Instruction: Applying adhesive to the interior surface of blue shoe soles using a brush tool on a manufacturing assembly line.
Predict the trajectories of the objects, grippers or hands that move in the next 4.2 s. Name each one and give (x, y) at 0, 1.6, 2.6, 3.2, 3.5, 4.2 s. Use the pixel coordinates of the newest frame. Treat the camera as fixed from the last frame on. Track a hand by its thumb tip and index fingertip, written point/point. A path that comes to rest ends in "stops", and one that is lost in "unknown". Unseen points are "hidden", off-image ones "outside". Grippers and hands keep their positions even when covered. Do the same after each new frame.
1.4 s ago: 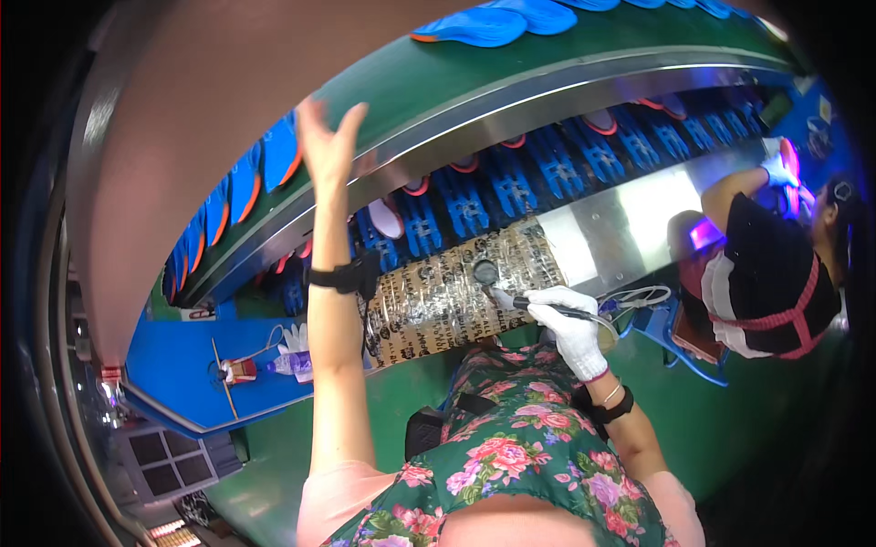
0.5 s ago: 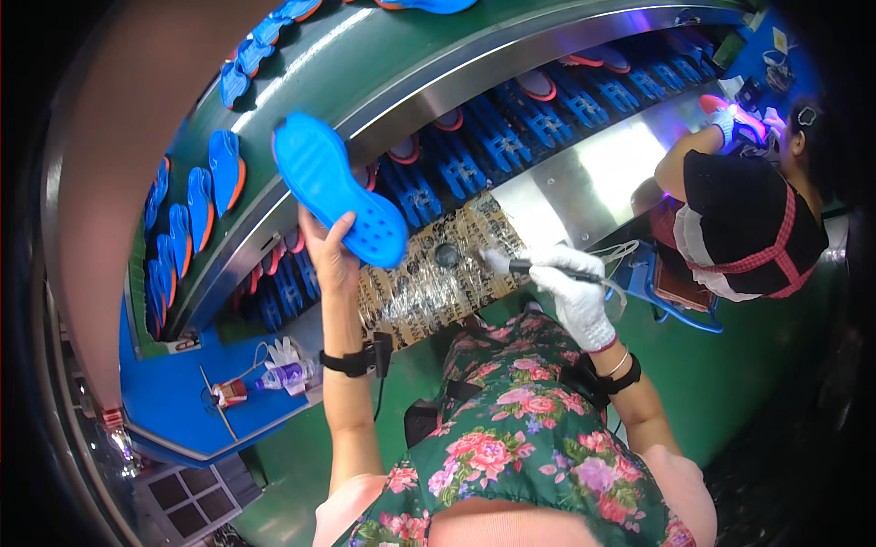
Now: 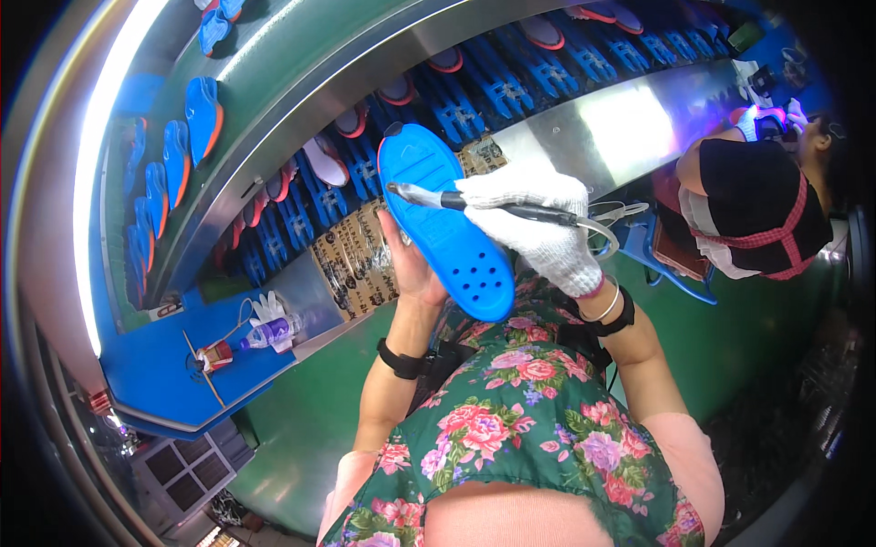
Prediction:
adhesive brush with hose: (458, 201) (436, 264) (451, 293) (456, 299) (470, 304) (495, 238)
blue shoe sole: (442, 223) (419, 218) (404, 213) (443, 212) (446, 215) (459, 217)
left hand: (376, 214)/(429, 179) (349, 231)/(430, 192) (332, 220)/(410, 185) (367, 179)/(464, 185) (385, 173)/(464, 197) (405, 231)/(445, 211)
right hand: (477, 219)/(472, 194) (459, 294)/(447, 283) (474, 320)/(461, 314) (481, 327)/(465, 322) (484, 314)/(476, 306) (505, 255)/(501, 241)

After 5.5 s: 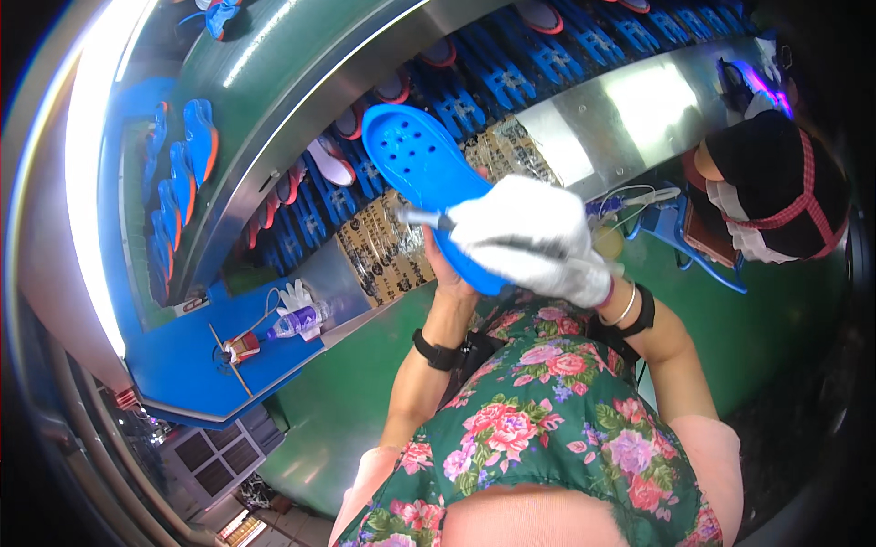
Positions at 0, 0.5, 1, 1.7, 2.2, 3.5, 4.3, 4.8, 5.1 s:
adhesive brush with hose: (452, 224) (458, 207) (461, 284) (478, 296) (481, 282) (469, 273) (488, 226) (510, 218) (516, 219)
blue shoe sole: (438, 191) (414, 180) (419, 183) (451, 179) (482, 182) (443, 197) (222, 123) (213, 114) (208, 123)
left hand: (417, 220)/(465, 172) (387, 198)/(454, 156) (377, 196)/(464, 166) (385, 191)/(478, 166) (416, 182)/(492, 185) (402, 211)/(470, 192) (215, 174)/(243, 136) (245, 99)/(175, 115) outside
right hand: (481, 251)/(464, 232) (481, 243)/(469, 226) (491, 304)/(479, 292) (499, 307)/(494, 298) (508, 299)/(498, 292) (493, 291)/(478, 283) (499, 227)/(490, 214) (517, 219)/(511, 207) (523, 219)/(517, 207)

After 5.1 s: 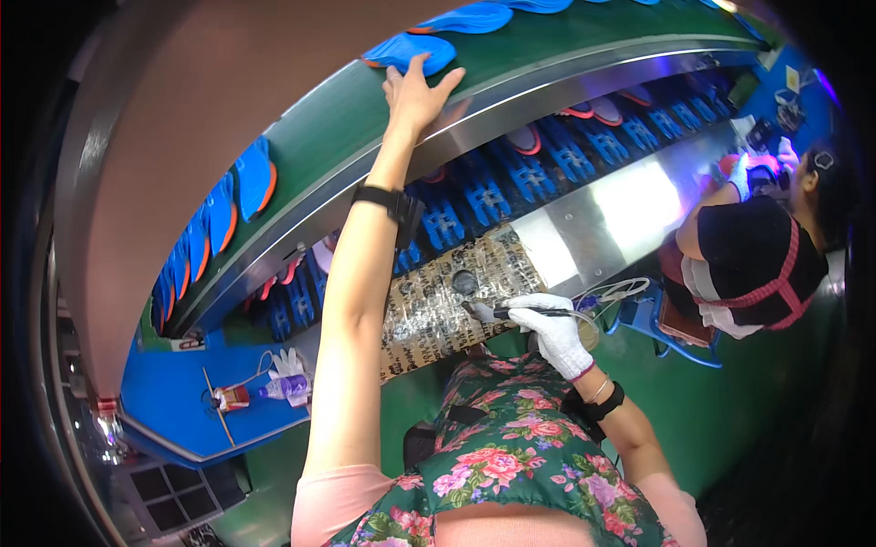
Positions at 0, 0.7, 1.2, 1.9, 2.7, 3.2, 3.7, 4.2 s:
adhesive brush with hose: (509, 313) (527, 324) (489, 364) (489, 281) (479, 294) (464, 343) (468, 333) (463, 377)
blue shoe sole: (411, 53) (381, 257) (395, 318) (467, 330) (450, 322) (443, 302) (427, 293) (425, 293)
left hand: (459, 77)/(419, 49) (375, 270)/(384, 252) (356, 324)/(398, 303) (416, 321)/(451, 291) (406, 311)/(445, 286) (399, 310)/(465, 293) (374, 304)/(455, 297) (363, 289)/(436, 265)
right hand: (515, 314)/(511, 303) (538, 325)/(531, 312) (500, 368)/(493, 355) (492, 316)/(487, 298) (487, 332)/(485, 317) (485, 368)/(477, 356) (485, 365)/(477, 353) (485, 388)/(473, 379)

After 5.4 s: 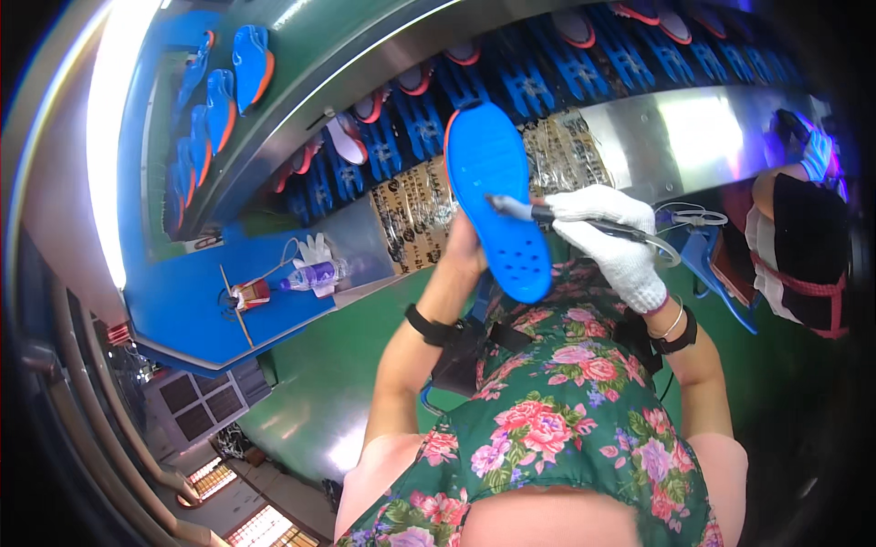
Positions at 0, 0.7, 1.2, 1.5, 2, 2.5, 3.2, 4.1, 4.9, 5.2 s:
adhesive brush with hose: (545, 213) (546, 212) (533, 142) (532, 173) (513, 199) (515, 251) (532, 251) (471, 235) (463, 194) (543, 214)
blue shoe sole: (495, 196) (507, 192) (519, 200) (503, 196) (488, 157) (478, 155) (496, 153) (486, 129) (450, 173) (300, 139)
left hand: (463, 179)/(517, 178) (462, 211)/(525, 177) (480, 205)/(530, 182) (459, 206)/(514, 179) (456, 184)/(517, 147) (430, 172)/(507, 139) (439, 163)/(525, 148) (439, 120)/(510, 129) (420, 174)/(475, 166) (255, 207)/(354, 113)
right hand: (563, 226)/(558, 208) (560, 235)/(558, 219) (556, 209)/(533, 183) (553, 211)/(549, 188) (527, 244)/(516, 227) (536, 274)/(528, 261) (548, 265)/(546, 256) (490, 262)/(482, 248) (483, 227)/(462, 216) (559, 224)/(555, 202)

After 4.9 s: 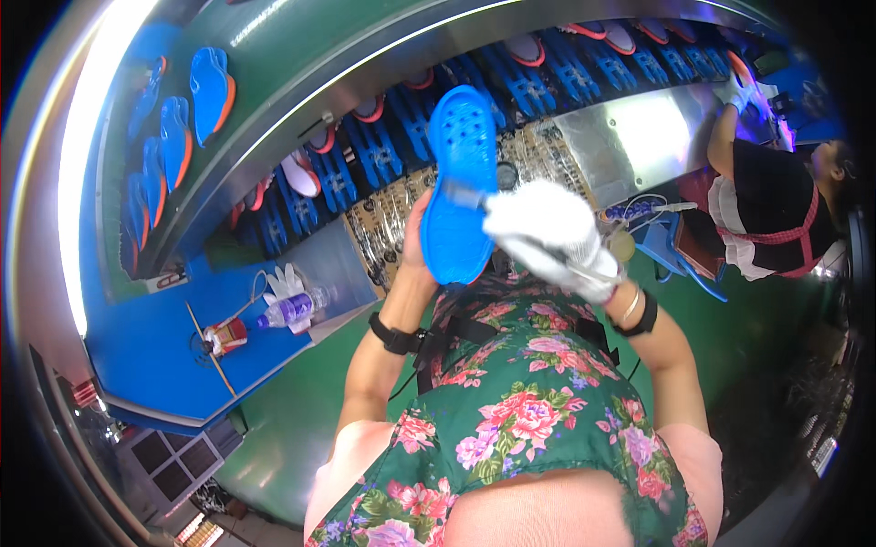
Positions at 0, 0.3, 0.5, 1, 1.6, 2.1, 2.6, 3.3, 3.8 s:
adhesive brush with hose: (489, 204) (561, 218) (540, 216) (539, 220) (626, 219) (664, 224) (645, 192) (548, 208) (542, 211)
blue shoe sole: (460, 185) (337, 144) (260, 54) (219, 73) stops
left hand: (416, 189)/(470, 178) (255, 228)/(366, 121) (215, 93)/(283, 44) (234, 115)/(279, 64) (583, 143)/(590, 149) (555, 72)/(563, 71) (530, 90)/(530, 66) outside outside
right hand: (508, 235)/(493, 225) (576, 226)/(571, 206) (552, 223)/(547, 206) (554, 221)/(548, 207) (641, 228)/(635, 212) (672, 238)/(673, 225) (657, 200)/(654, 191) (559, 210)/(551, 196) (556, 210)/(546, 199)

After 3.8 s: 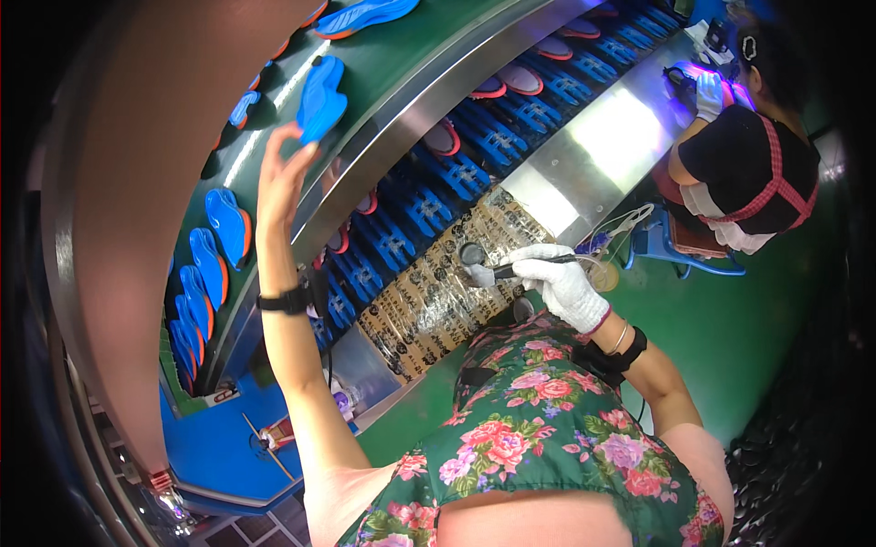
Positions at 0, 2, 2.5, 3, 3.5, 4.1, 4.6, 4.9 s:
adhesive brush with hose: (509, 271) (413, 332) (420, 314) (430, 319) (440, 334) (448, 332) (454, 366) (457, 357)
blue shoe sole: (320, 100) (417, 301) (415, 302) (405, 302) (407, 295) (395, 292) (415, 287) (438, 284)
left hand: (311, 147)/(304, 134) (385, 319)/(424, 276) (373, 314)/(419, 274) (358, 318)/(419, 272) (359, 311)/(434, 275) (343, 299)/(408, 263) (357, 266)/(438, 250) (382, 250)/(458, 253)
right hand: (519, 266)/(510, 259) (441, 348)/(421, 343) (450, 343)/(432, 336) (461, 353)/(441, 347) (465, 358)/(448, 352) (472, 361)/(454, 357) (479, 377)/(466, 374) (484, 375)/(468, 375)

